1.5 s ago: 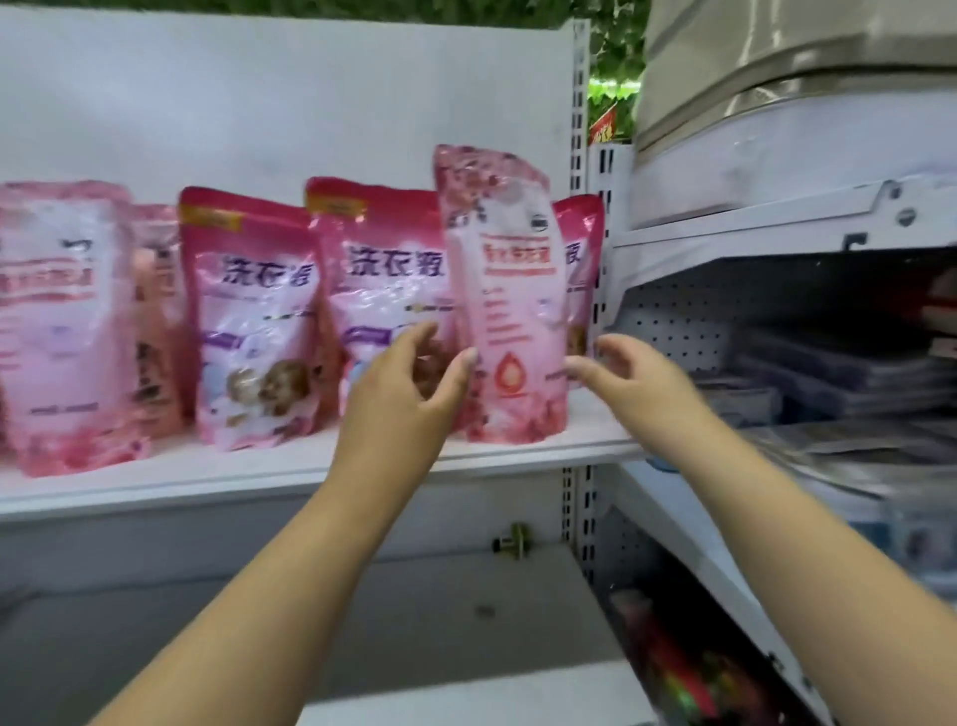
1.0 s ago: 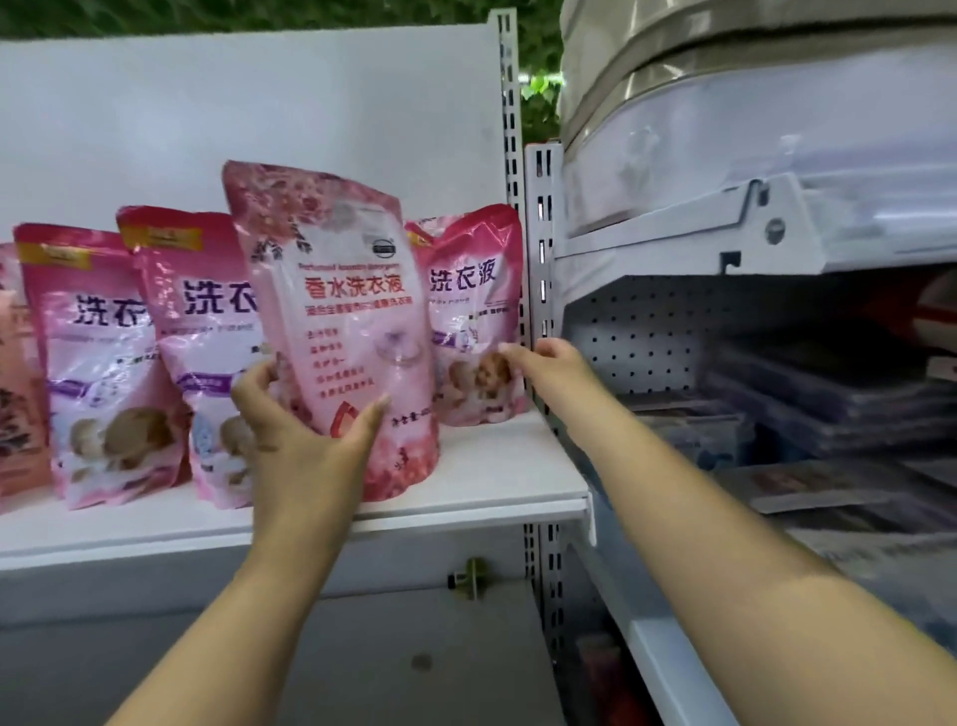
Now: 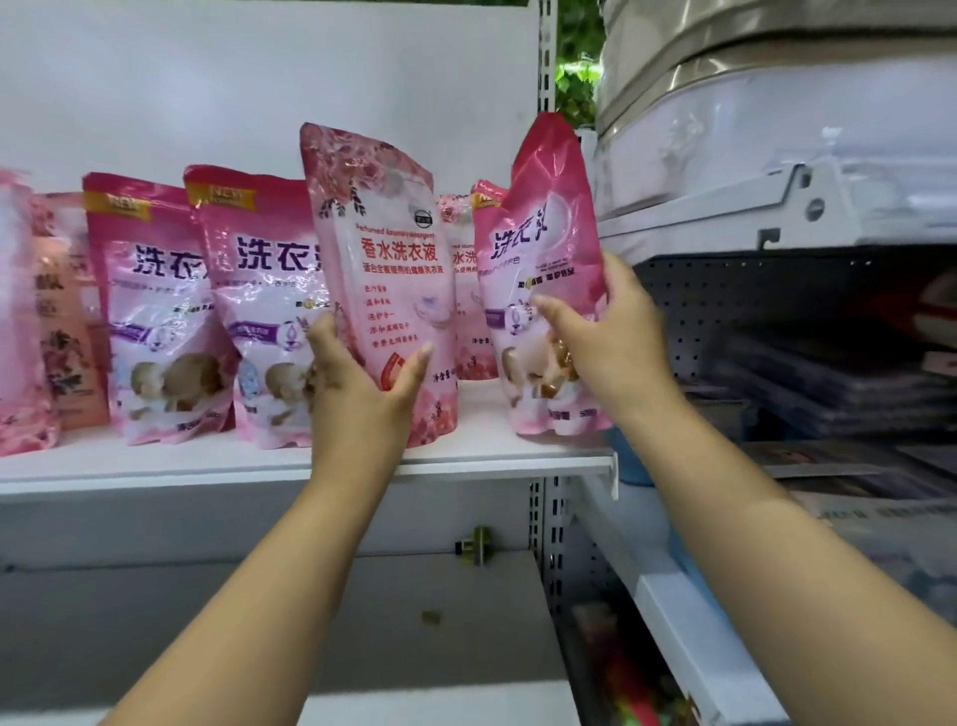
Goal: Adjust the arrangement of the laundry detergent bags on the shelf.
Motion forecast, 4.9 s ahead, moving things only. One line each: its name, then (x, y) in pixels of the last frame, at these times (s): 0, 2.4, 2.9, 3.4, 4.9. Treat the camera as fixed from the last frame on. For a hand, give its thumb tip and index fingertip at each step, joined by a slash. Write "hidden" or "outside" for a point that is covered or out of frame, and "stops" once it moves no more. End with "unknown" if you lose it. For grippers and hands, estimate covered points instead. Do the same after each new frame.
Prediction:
light pink floral perfumed detergent bag: (383, 284) (485, 292) (495, 287) (494, 286) (446, 278)
magenta detergent bag with puppy picture: (544, 284) hidden hidden (199, 279) (123, 278)
right hand: (528, 289)/(558, 243) (485, 254)/(514, 266) (505, 251)/(517, 265) (488, 353)/(495, 339) (205, 317)/(194, 350)

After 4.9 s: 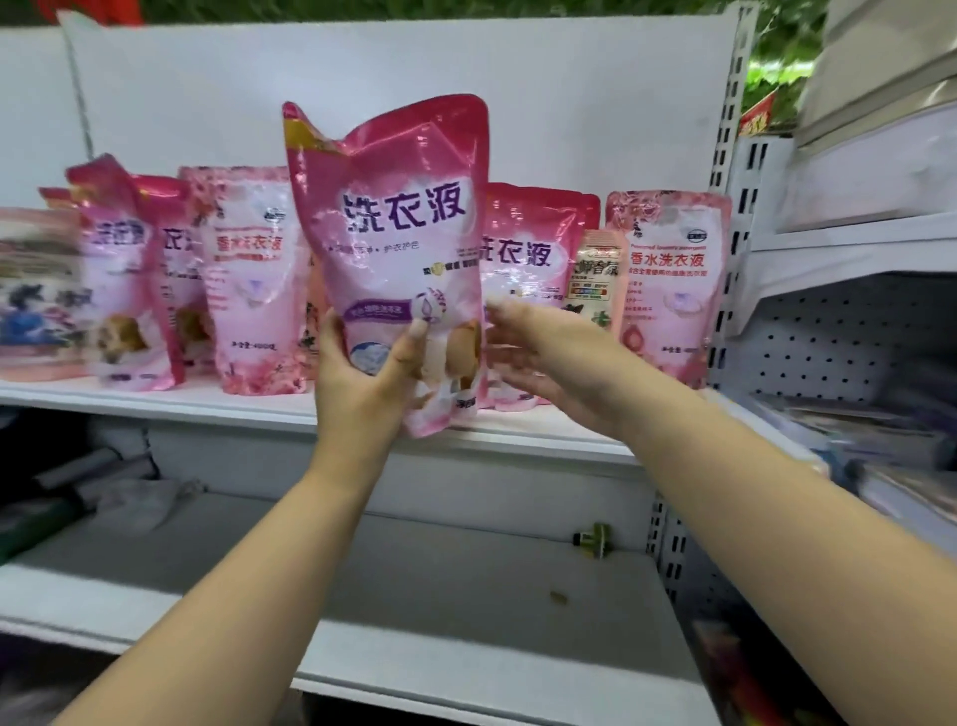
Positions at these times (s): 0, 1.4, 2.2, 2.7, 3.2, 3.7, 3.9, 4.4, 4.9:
light pink floral perfumed detergent bag: (668, 284) (668, 284) (668, 284) (668, 284) hidden hidden hidden hidden (726, 285)
magenta detergent bag with puppy picture: (401, 262) (225, 253) (285, 293) stops
light pink floral perfumed detergent bag: (254, 280) (346, 223) (466, 256) (740, 283) (688, 296) (688, 296) (694, 296) (680, 298) (666, 299)
left hand: (422, 317)/(375, 295) (215, 291)/(166, 269) (465, 347)/(434, 293) (764, 353)/(674, 295) (710, 354)/(626, 314) (703, 348)/(603, 313) (699, 336)/(606, 316) (683, 311)/(606, 313) (697, 309)/(633, 311)
right hand: (480, 299)/(467, 325) (359, 231)/(361, 225) (491, 290)/(492, 275) (748, 288)/(747, 287) (697, 305)/(695, 309) (688, 333)/(697, 319) (698, 331)/(702, 316) (683, 335)/(686, 325) (694, 334)/(696, 343)

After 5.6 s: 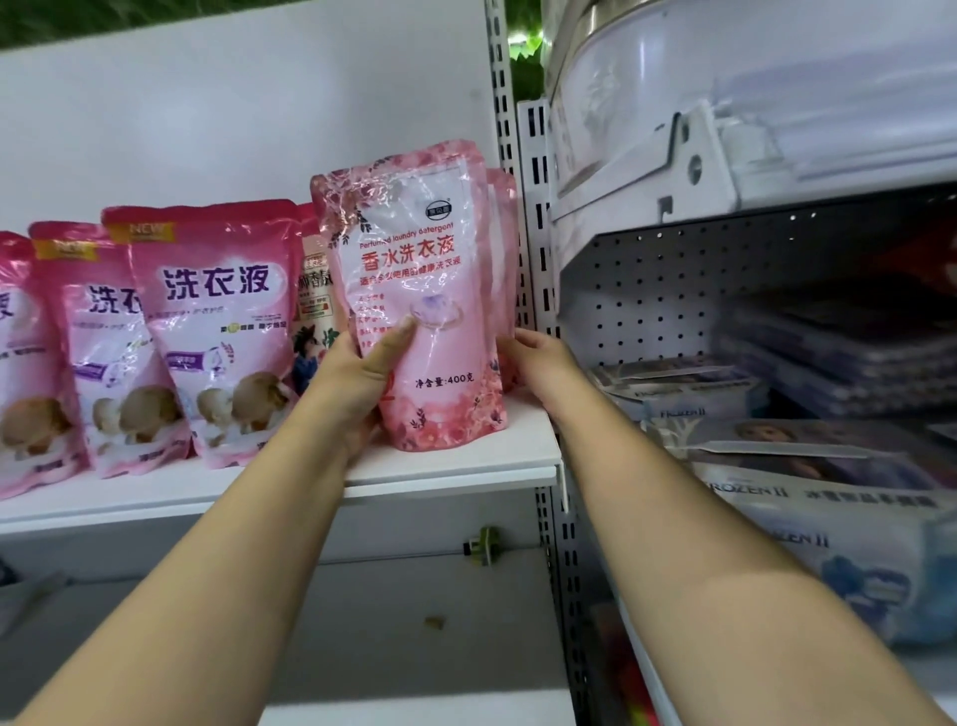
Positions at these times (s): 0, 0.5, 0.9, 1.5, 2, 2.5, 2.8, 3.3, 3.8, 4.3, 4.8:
light pink floral perfumed detergent bag: (504, 269) (506, 267) (458, 273) (363, 283) (251, 296) stops
light pink floral perfumed detergent bag: (419, 299) (417, 300) (424, 293) (440, 291) (478, 292) stops
magenta detergent bag with puppy picture: (218, 332) (218, 332) (218, 332) (218, 332) (216, 335) (114, 309) (15, 365) stops
small peach pouch with lady illustration: (314, 314) (314, 314) (314, 314) (314, 314) (314, 314) (314, 314) (284, 340) (286, 348) (286, 331) (285, 337) (245, 356)
left hand: (417, 318)/(414, 314) (414, 318)/(410, 314) (431, 325)/(417, 308) (425, 328)/(404, 323) (196, 351)/(209, 348) (142, 359)/(135, 337) (21, 370)/(56, 365) (19, 391)/(35, 386) (14, 395)/(40, 385) (3, 398)/(35, 384) (12, 383)/(30, 379)
right hand: (491, 335)/(484, 345) (490, 334)/(486, 333) (502, 287)/(493, 309) (480, 325)/(501, 299) (194, 325)/(252, 335) (161, 305)/(131, 341) (237, 338)/(329, 308) (260, 340)/(323, 344) (277, 322)/(290, 318) (271, 323)/(292, 311) (213, 291)/(303, 230)

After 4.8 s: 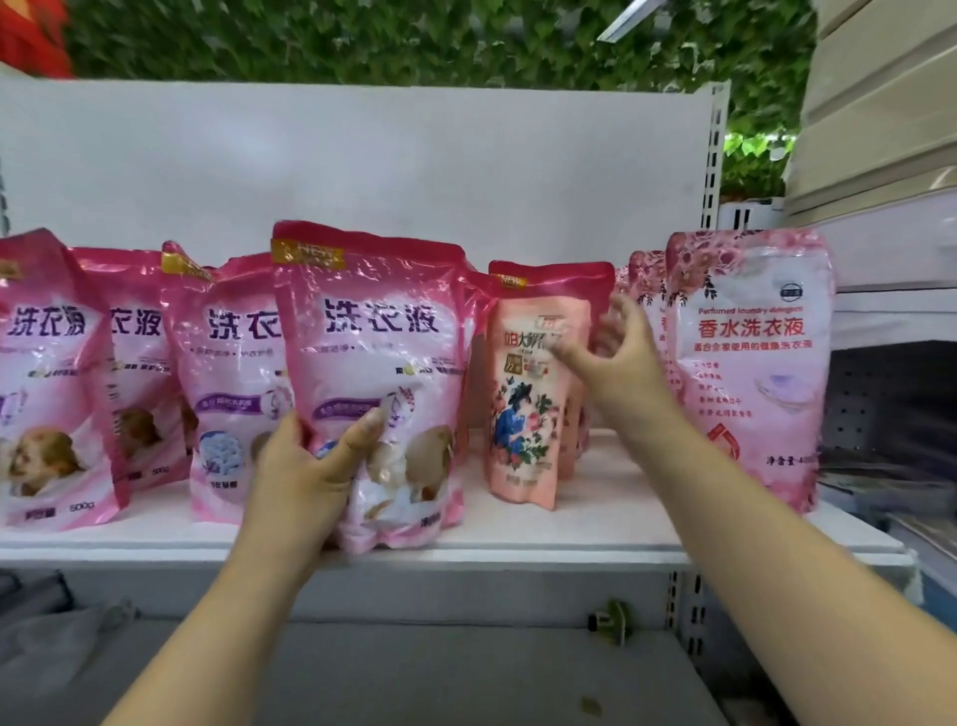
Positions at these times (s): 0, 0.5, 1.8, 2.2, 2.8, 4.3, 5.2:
magenta detergent bag with puppy picture: (378, 382) (567, 384) (547, 340) (539, 312) (543, 323) (569, 347) (541, 55)
magenta detergent bag with puppy picture: (561, 287) hidden (583, 283) (570, 269) (573, 279) hidden hidden
small peach pouch with lady illustration: (532, 400) hidden hidden hidden hidden (562, 388) (562, 388)
left hand: (408, 405)/(364, 398) (575, 395)/(512, 360) (523, 284)/(532, 279) (522, 278)/(516, 300) (527, 283)/(510, 309) (486, 333)/(475, 303) (592, 31)/(523, 53)
right hand: (542, 336)/(601, 290) (552, 221)/(551, 246) (525, 225)/(552, 301) (541, 271)/(542, 267) (541, 275)/(565, 259) (561, 245)/(557, 238) outside

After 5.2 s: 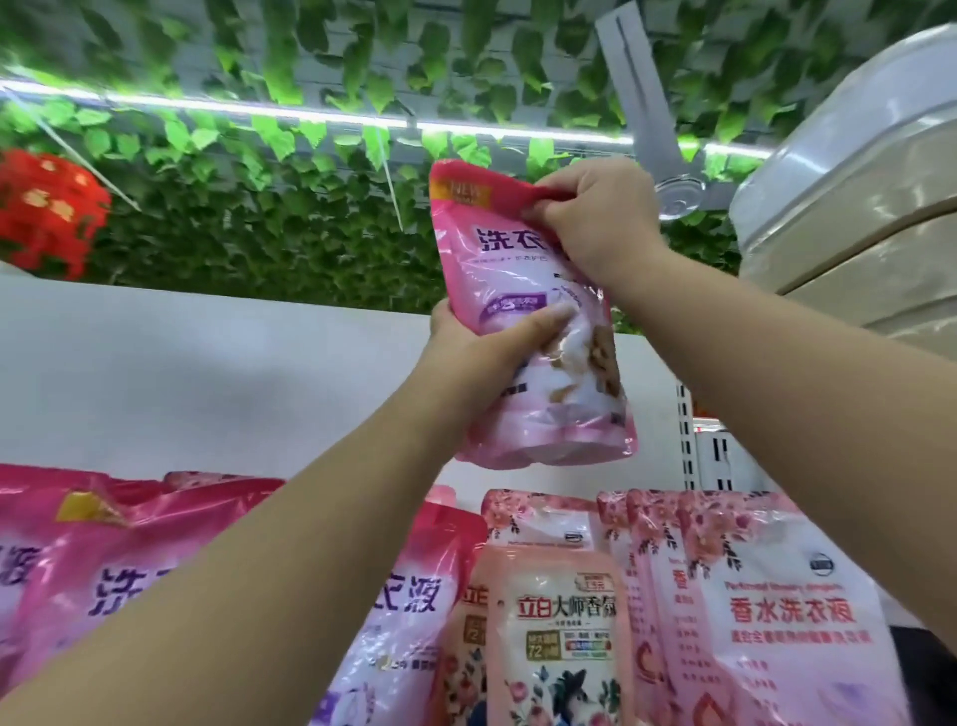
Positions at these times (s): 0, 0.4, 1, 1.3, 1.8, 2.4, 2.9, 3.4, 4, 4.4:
magenta detergent bag with puppy picture: (535, 317) (369, 340) (239, 701) outside (456, 694) (353, 675) (353, 676) (409, 654) stops
magenta detergent bag with puppy picture: hidden hidden (264, 500) (248, 519) (211, 674) (147, 663) (144, 652) (95, 648) stops
small peach pouch with lady illustration: (561, 644) (561, 644) (561, 644) (561, 644) (561, 644) (561, 644) (561, 644) (557, 686) outside outside
small peach pouch with lady illustration: (467, 644) (467, 644) (467, 644) (467, 644) (467, 644) (467, 644) (467, 644) (467, 644) (467, 644) (498, 663)
left hand: (591, 313)/(515, 311) (407, 408)/(351, 371) outside/(187, 681) outside/(157, 653) outside outside/(35, 691) outside/(27, 666) outside outside outside
right hand: (519, 197)/(513, 186) (375, 185)/(379, 180) (275, 688)/(384, 589) outside (463, 693)/outside outside/(371, 639) outside/(400, 636) (549, 673)/(621, 618) outside (475, 642)/(519, 625)

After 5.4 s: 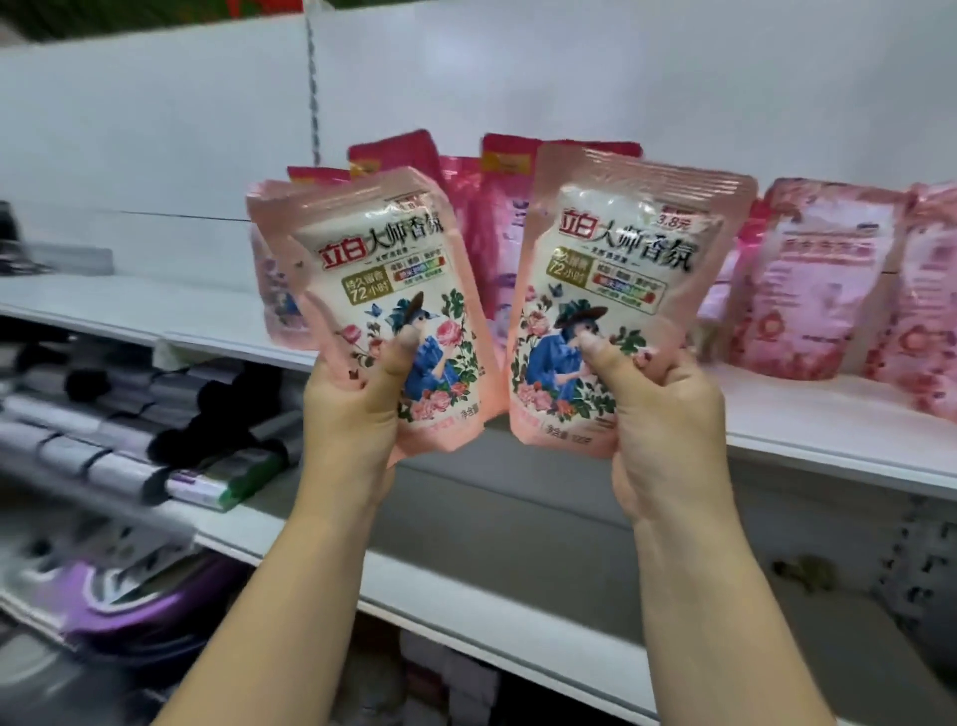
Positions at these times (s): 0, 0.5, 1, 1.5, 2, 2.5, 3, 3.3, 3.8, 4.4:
magenta detergent bag with puppy picture: (733, 277) (733, 277) (733, 277) (733, 277) (733, 277) (733, 277) (733, 277) (664, 290) (630, 302) (601, 330)
small peach pouch with lady illustration: (389, 314) (198, 258) (280, 266) (295, 263) (271, 258) (283, 259) (267, 255) hidden hidden hidden
small peach pouch with lady illustration: (616, 299) (400, 325) (412, 325) (321, 256) (333, 266) (333, 271) (333, 271) (333, 271) (333, 271) hidden
left hand: (429, 324)/(398, 291) (258, 276)/(243, 267) (327, 331)/(323, 277) (310, 301)/(301, 292) (309, 301)/(300, 274) (320, 305)/(286, 266) (475, 373)/(485, 338) (716, 378)/(691, 295) (759, 269)/(693, 195) (716, 254)/(672, 201)
right hand: (574, 334)/(590, 326) (365, 344)/(366, 335) (390, 336)/(392, 321) (317, 263)/(316, 279) (320, 272)/(344, 275) (351, 336)/(349, 334) (662, 318)/(762, 286) (692, 297)/(676, 307) (761, 201)/(675, 239) (730, 207)/(698, 231)

